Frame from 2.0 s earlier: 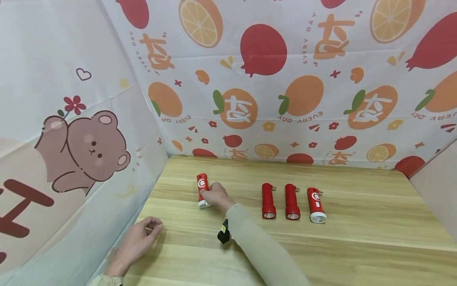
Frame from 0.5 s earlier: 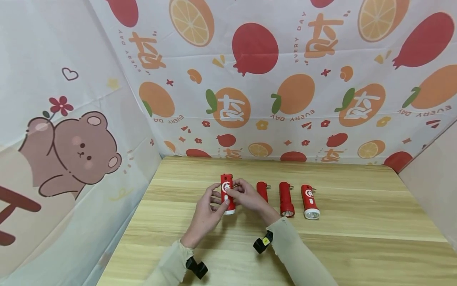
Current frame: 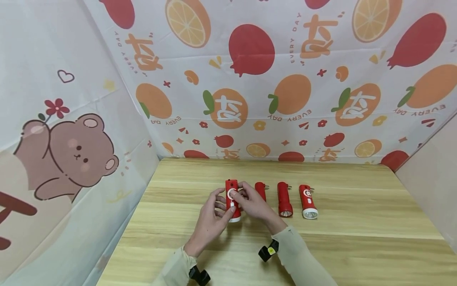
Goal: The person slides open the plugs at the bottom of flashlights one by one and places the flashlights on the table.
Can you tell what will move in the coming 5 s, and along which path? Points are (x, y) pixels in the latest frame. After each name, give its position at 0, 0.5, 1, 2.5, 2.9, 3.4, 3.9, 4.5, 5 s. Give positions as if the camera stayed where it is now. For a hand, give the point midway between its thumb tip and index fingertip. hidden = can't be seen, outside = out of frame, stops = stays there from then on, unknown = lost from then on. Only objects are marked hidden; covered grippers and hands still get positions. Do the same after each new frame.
left hand: (219, 198) (215, 189) (216, 184) (221, 186) stops

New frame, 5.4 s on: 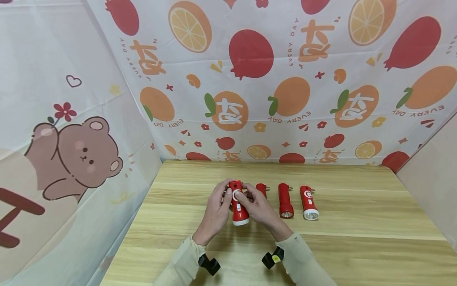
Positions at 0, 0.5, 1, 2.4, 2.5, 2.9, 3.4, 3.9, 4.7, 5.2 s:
red flashlight with white rim: (239, 203) (239, 202) (239, 202) (237, 203) (237, 202) (237, 199) (237, 195) (237, 193) (235, 197) (235, 199)
left hand: (222, 185) (222, 184) (222, 185) (219, 183) (218, 183) (215, 186) (217, 190) (220, 193) (219, 195) (219, 197)

